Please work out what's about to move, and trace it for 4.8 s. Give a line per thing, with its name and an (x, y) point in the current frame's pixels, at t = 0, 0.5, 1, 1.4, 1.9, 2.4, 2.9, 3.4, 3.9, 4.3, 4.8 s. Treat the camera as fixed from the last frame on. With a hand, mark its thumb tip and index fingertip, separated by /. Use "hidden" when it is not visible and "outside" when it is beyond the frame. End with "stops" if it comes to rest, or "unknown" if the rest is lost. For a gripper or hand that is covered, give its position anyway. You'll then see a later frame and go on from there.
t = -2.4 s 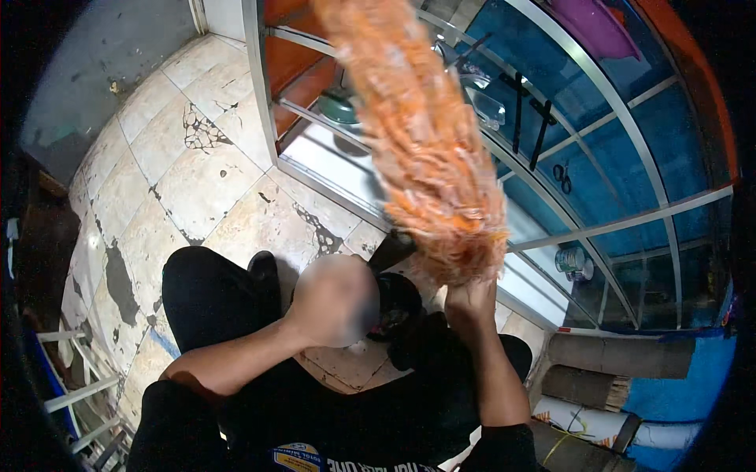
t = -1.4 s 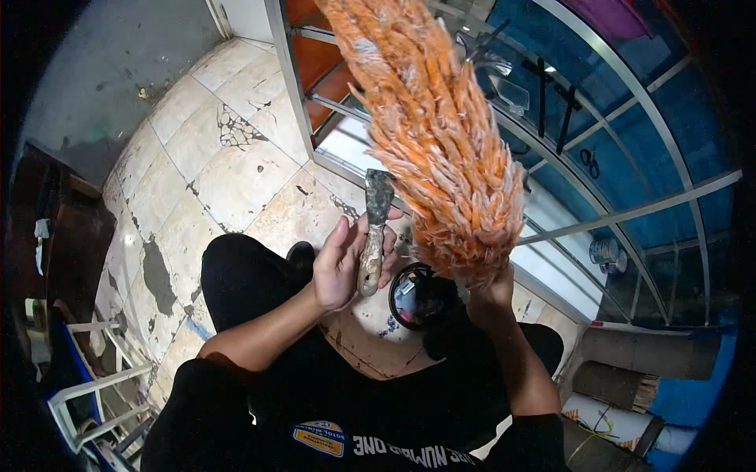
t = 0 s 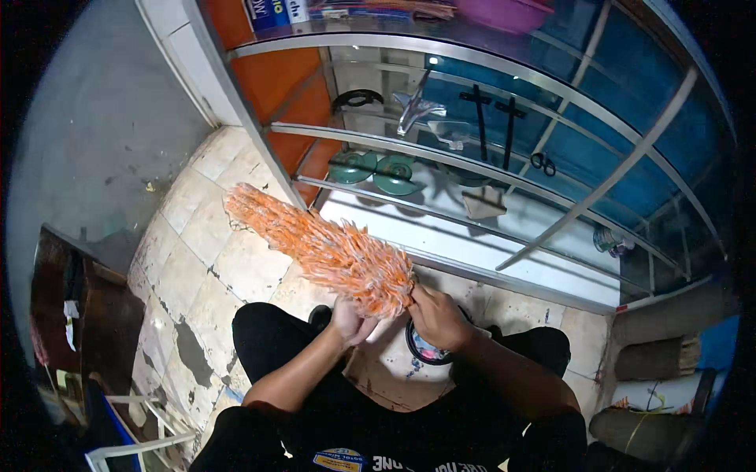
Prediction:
orange fluffy duster: (340, 258) (351, 253) (396, 248) (415, 238) (380, 281) (373, 256) (369, 218) (379, 309) (396, 341) (398, 337) (408, 344)
worn putty knife: hidden hidden (406, 324) (419, 323) (393, 307) (366, 289) (340, 271) (296, 243) (318, 244) (318, 218) (301, 181)
left hand: (363, 279)/(384, 269) (327, 264)/(365, 245) (406, 312)/(410, 307) (422, 332)/(429, 316) (376, 295)/(382, 276) (380, 299)/(381, 282) (365, 284)/(346, 258) (314, 255)/(302, 225) (334, 261)/(327, 232) (324, 246)/(320, 224) (306, 201)/(306, 192)
right hand: (413, 303)/(409, 290) (411, 312)/(412, 299) (445, 300)/(441, 286) (457, 290)/(457, 288) (451, 327)/(449, 323) (466, 332)/(456, 320) (441, 274)/(433, 264) (417, 315)/(421, 305) (433, 359)/(425, 341) (451, 353)/(446, 348) (433, 353)/(441, 350)

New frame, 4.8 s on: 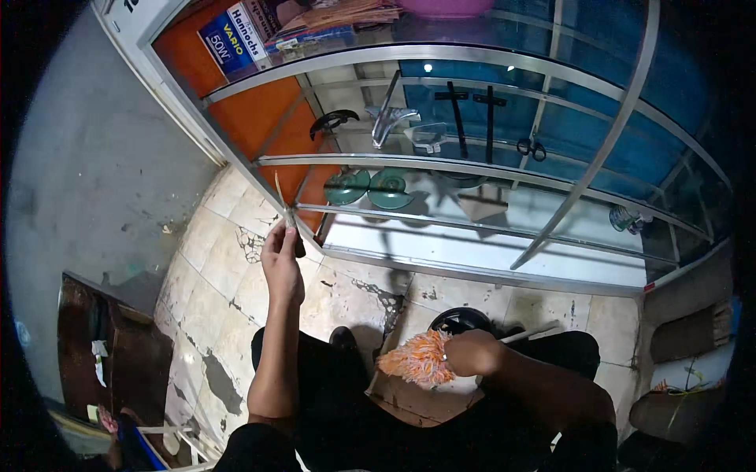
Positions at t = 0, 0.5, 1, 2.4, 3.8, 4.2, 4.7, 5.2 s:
orange fluffy duster: (419, 358) (430, 356) (428, 369) (455, 369) (373, 257) (335, 252) (352, 242) (336, 279)
worn putty knife: (287, 210) (297, 117) (300, 130) stops
left hand: (293, 229)/(293, 220) (293, 132)/(284, 136) (337, 158)/(324, 166) (458, 341)/(456, 333) (256, 293)/(306, 263) (294, 299)/(334, 272) (289, 299)/(335, 268) (244, 302)/(292, 263)
right hand: (445, 365)/(455, 361) (462, 365)/(470, 361) (453, 385)/(456, 383) (470, 379)/(472, 372) (438, 320)/(442, 319) (404, 327)/(401, 320) (424, 316)/(421, 314) (415, 330)/(409, 322)

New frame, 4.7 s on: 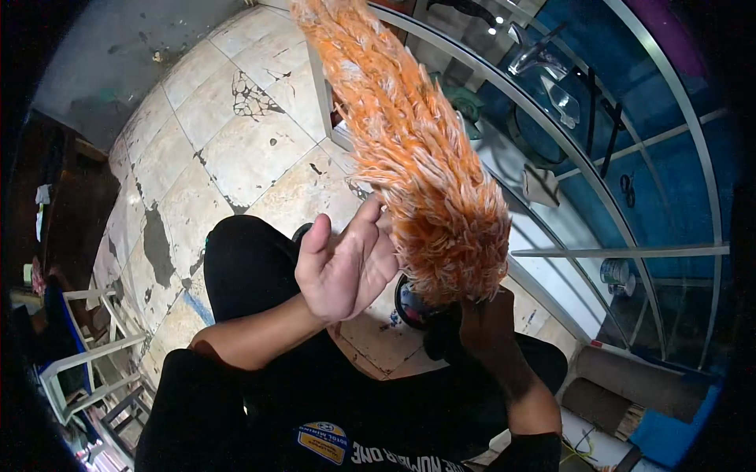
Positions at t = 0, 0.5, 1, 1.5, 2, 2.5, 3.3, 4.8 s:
orange fluffy duster: (416, 153) (375, 192) (353, 198) (407, 141) (399, 170) (435, 165) (412, 155) (427, 118)
flat black metal bar: hidden hidden hidden (349, 203) hidden hidden (375, 235) hidden
left hand: (319, 208)/(399, 185) (239, 189)/(339, 149) (247, 207)/(291, 172) (287, 198)/(357, 178) (340, 195)/(430, 195) (438, 247)/(466, 234) (383, 198)/(420, 207) (507, 391)/(512, 367)
right hand: (466, 291)/(458, 283) (456, 305)/(446, 289) (432, 305)/(423, 286) (460, 289)/(473, 246) (472, 320)/(486, 281) (472, 304)/(476, 296) (465, 280)/(473, 256) (498, 262)/(491, 246)

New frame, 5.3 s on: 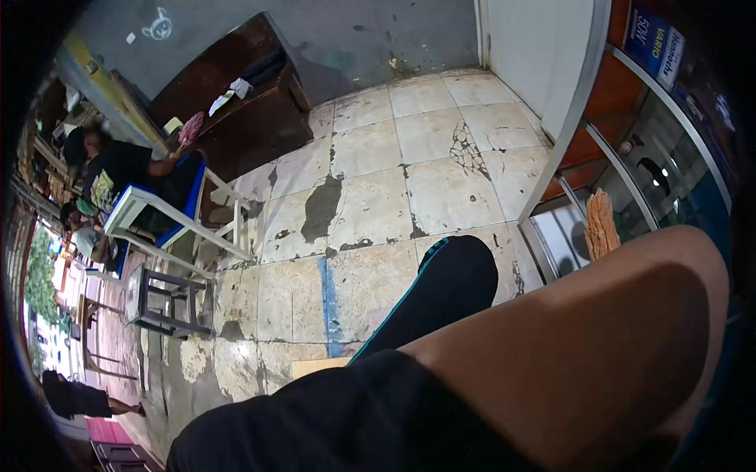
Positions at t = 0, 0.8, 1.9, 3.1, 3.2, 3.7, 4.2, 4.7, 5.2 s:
orange fluffy duster: (602, 234) (594, 297) (619, 270) (603, 274) (621, 281) (606, 291) (621, 294) (596, 300) (536, 359)
flat black metal bar: hidden hidden (577, 325) (586, 303) (588, 301) (578, 306) (584, 286) (581, 295) (589, 333)
left hand: outside/(547, 470) (525, 463)/(546, 461) (575, 291)/(587, 324) (561, 257)/(600, 291) (567, 257)/(602, 297) (569, 266)/(590, 294) (580, 273)/(585, 268) (578, 287)/(581, 277) (577, 332)/(582, 326)
right hand: (599, 365)/(599, 358) (593, 369)/(587, 372) (604, 366)/(602, 363) (576, 377)/(582, 367) (588, 375)/(591, 366) (594, 368)/(597, 359) (589, 378)/(595, 365) (589, 368)/(595, 357) (540, 387)/(538, 385)

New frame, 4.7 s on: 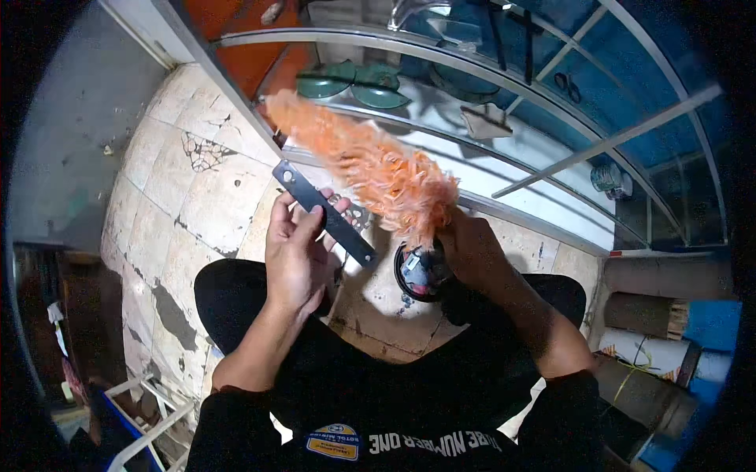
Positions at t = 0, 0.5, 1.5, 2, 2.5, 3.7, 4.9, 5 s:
orange fluffy duster: (376, 171) (393, 264) (384, 287) (388, 291) (391, 305) (421, 319) (388, 196) (363, 156)
flat black metal bar: (325, 214) (397, 220) (447, 104) (439, 104) (437, 111) stops
small grey metal lock: hidden hidden hidden hidden hidden hidden (350, 172) (303, 186)
left hand: (316, 207)/(313, 191) (380, 230)/(379, 219) (435, 109)/(431, 107) (424, 112)/(429, 108) (435, 175)/(441, 166) (425, 258)/(419, 246) (340, 182)/(344, 129) (280, 203)/(303, 128)
right hand: (441, 233)/(438, 216) (425, 278)/(424, 276) (402, 285)/(395, 277) (403, 291)/(401, 287) (419, 325)/(415, 318) (445, 290)/(419, 293) (421, 232)/(421, 222) (436, 227)/(437, 219)

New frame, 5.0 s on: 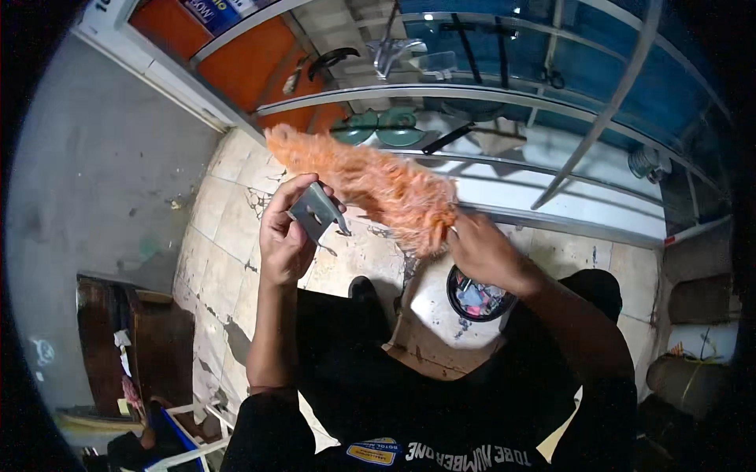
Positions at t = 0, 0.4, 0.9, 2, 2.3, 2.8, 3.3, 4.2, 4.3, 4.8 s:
orange fluffy duster: (378, 189) (356, 177) (357, 191) (361, 169) (368, 174) (392, 140) (417, 110) (391, 167) (400, 173) (410, 292)
small grey metal lock: (317, 212) (340, 226) (363, 238) hidden hidden hidden (414, 220) (337, 215) (334, 218) (366, 220)
left hand: (297, 223)/(315, 174) (332, 234)/(325, 189) (398, 238)/(394, 211) (413, 246)/(413, 223) (401, 252)/(403, 235) (417, 255)/(416, 237) (409, 236)/(417, 215) (317, 203)/(331, 186) (312, 203)/(332, 190) (384, 227)/(378, 202)
right hand: (450, 239)/(451, 231) (455, 258)/(455, 248) (442, 255)/(439, 249) (441, 247)/(445, 215) (442, 249)/(441, 229) (450, 261)/(448, 221) (481, 244)/(481, 205) (445, 252)/(443, 247) (445, 244)/(441, 229) (441, 324)/(450, 302)

